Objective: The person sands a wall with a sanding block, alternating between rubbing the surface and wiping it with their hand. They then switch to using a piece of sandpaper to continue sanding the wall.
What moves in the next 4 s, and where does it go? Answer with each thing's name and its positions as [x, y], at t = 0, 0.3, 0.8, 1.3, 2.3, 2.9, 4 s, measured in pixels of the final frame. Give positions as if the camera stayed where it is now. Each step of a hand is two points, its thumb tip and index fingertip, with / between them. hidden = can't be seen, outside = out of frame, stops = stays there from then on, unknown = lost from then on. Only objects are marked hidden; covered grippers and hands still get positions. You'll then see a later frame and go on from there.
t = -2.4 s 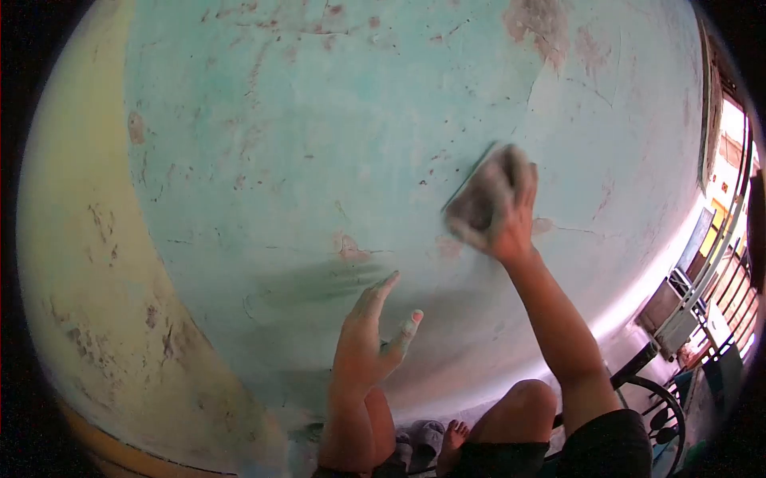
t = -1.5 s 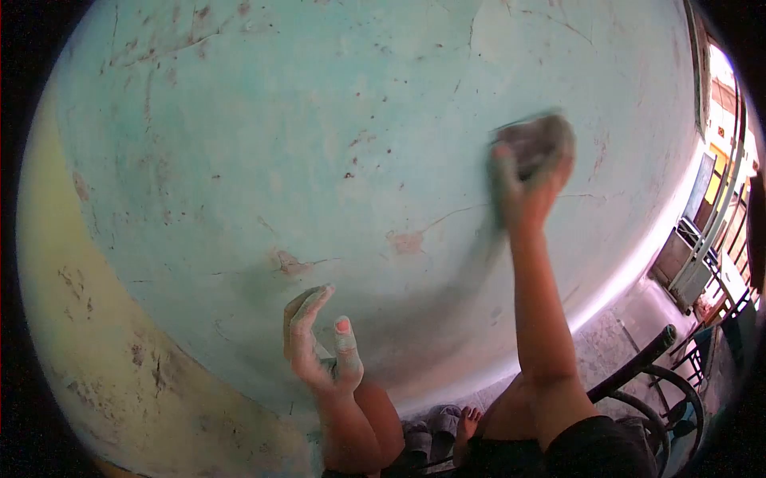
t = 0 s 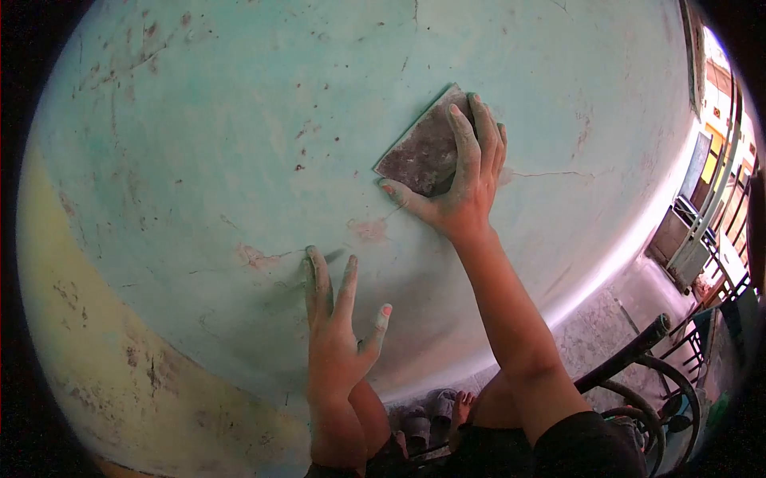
folded dark sandpaper: hidden [427, 148] [424, 151] [427, 150] [427, 151] [422, 151] [435, 108]

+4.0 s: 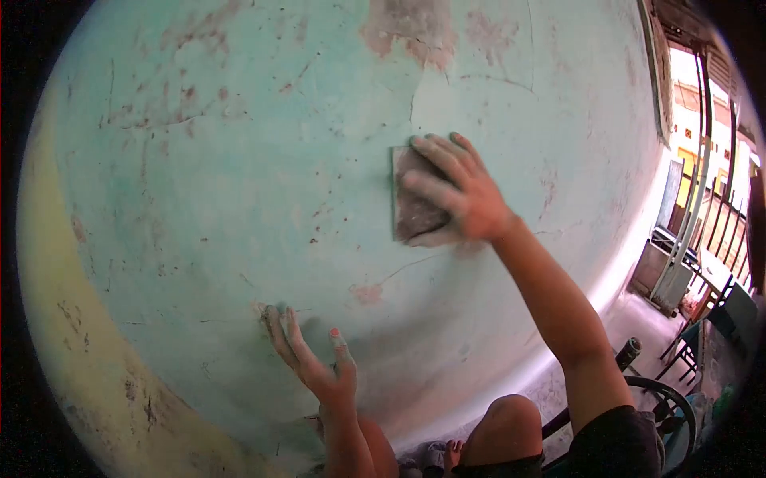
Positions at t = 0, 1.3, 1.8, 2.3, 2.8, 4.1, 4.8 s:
folded dark sandpaper: [421, 194] [286, 171] [240, 132] [229, 114] [397, 243] [413, 239] [396, 276]
left hand: [329, 332]/[286, 311] [340, 341]/[281, 313] [340, 342]/[282, 313] [339, 342]/[286, 311] [297, 370]/[271, 341] [358, 305]/[370, 277] [418, 307]/[399, 285]
right hand: [420, 217]/[419, 148] [312, 217]/[250, 174] [262, 182]/[203, 117] [245, 155]/[197, 80] [358, 309]/[393, 192] [445, 289]/[482, 194] [461, 221]/[414, 221]

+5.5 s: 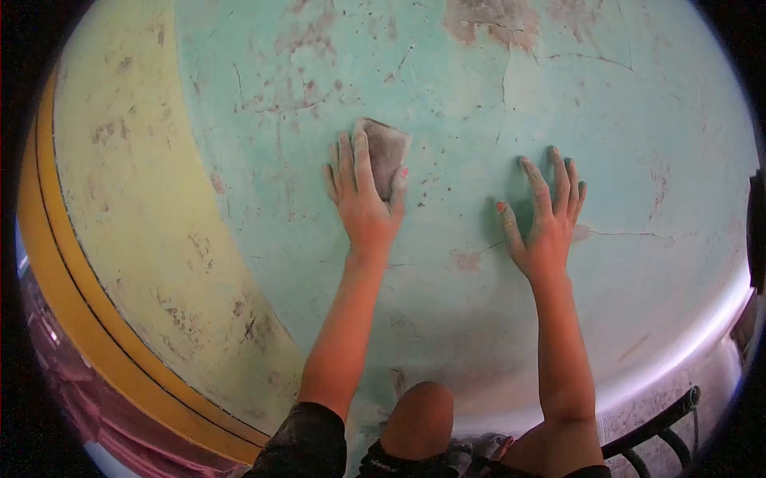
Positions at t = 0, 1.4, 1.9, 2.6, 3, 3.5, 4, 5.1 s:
folded dark sandpaper: [382, 158] [352, 194] [313, 223] [321, 171] [355, 147] [429, 175] [447, 159] [433, 85]
left hand: [404, 177]/[360, 143] [371, 204]/[326, 180] [341, 228]/[298, 220] [350, 184]/[304, 168] [390, 151]/[335, 125] [449, 184]/[403, 152] [459, 169]/[419, 129] [443, 99]/[409, 52]

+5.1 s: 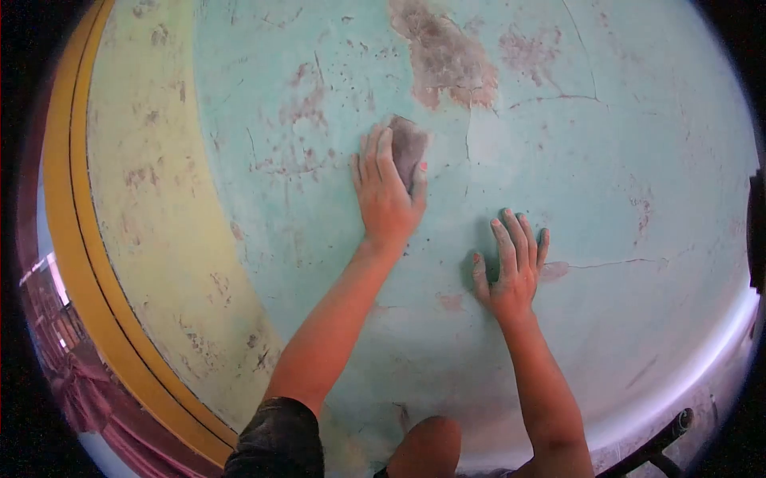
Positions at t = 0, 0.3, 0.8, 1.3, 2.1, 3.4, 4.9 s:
folded dark sandpaper: [406, 151] [400, 142] [417, 214] [466, 232] [513, 191] [408, 248] [396, 184]
left hand: [417, 161]/[382, 124] [409, 157]/[370, 124] [427, 224]/[397, 195] [469, 248]/[452, 214] [511, 223]/[517, 180] [423, 262]/[391, 237] [420, 206]/[379, 181]
right hand: [482, 256]/[495, 222] [485, 262]/[497, 227] [486, 263]/[497, 228] [500, 257]/[515, 224] [573, 228]/[592, 200] [506, 253]/[502, 222] [495, 254]/[497, 224]

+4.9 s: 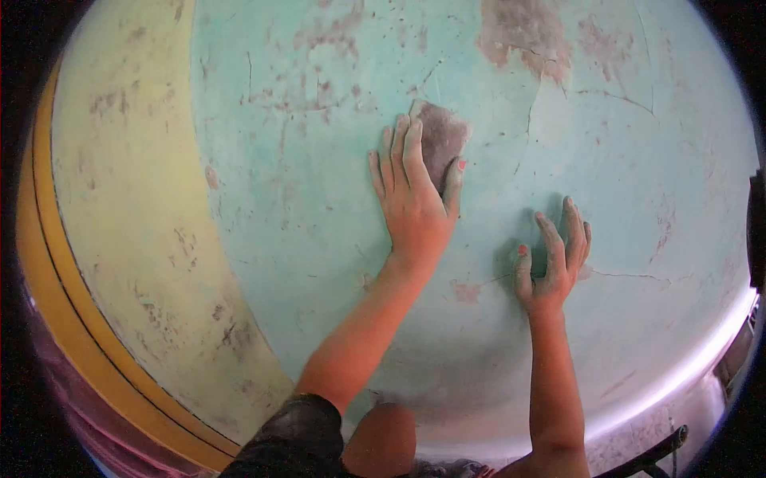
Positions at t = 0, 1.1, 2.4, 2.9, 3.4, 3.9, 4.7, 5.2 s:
folded dark sandpaper: [437, 143] [463, 261] [481, 264] [483, 262] [409, 149] [389, 197] [381, 73] [408, 112]
left hand: [458, 175]/[419, 134] [418, 256]/[444, 220] [458, 257]/[432, 226] [366, 137]/[360, 118] [345, 121]/[328, 95] [315, 117]/[305, 95] [315, 114]/[299, 94] [319, 114]/[299, 93]
right hand: [529, 246]/[541, 214] [465, 314]/[515, 211] [462, 310]/[483, 222] [460, 303]/[469, 230] [404, 190]/[392, 114] [409, 211]/[355, 169] [395, 107]/[347, 54] [414, 142]/[376, 76]

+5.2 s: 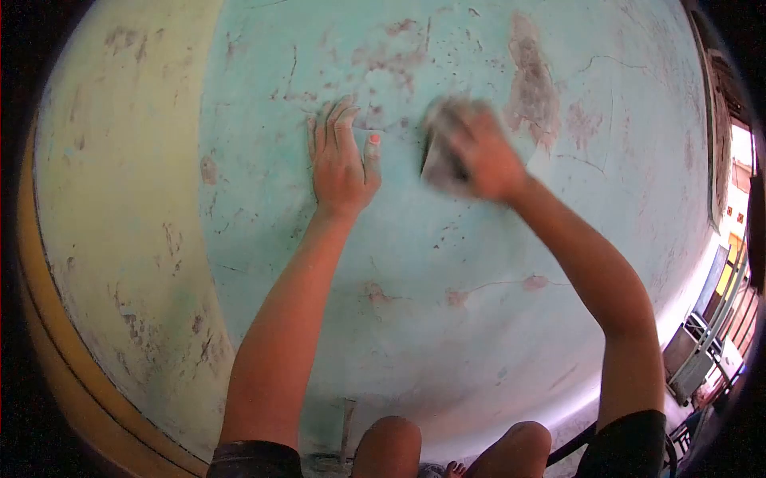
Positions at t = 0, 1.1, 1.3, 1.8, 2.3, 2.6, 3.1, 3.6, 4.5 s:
folded dark sandpaper: [450, 153] [533, 236] [553, 259] [529, 283] [520, 284] [542, 277] [584, 284] [579, 284] [553, 283]
left hand: [376, 135]/[356, 109] [372, 136]/[355, 109] [375, 137]/[358, 110] [376, 137]/[359, 110] [377, 137]/[362, 109] [380, 141]/[364, 110] stops
right hand: [443, 176]/[438, 120] [499, 268]/[558, 210] [567, 286]/[573, 227] [577, 301]/[522, 238] [568, 294]/[513, 242] [585, 290]/[545, 243] [620, 302]/[590, 243] [617, 305]/[589, 240] [597, 299]/[561, 235]

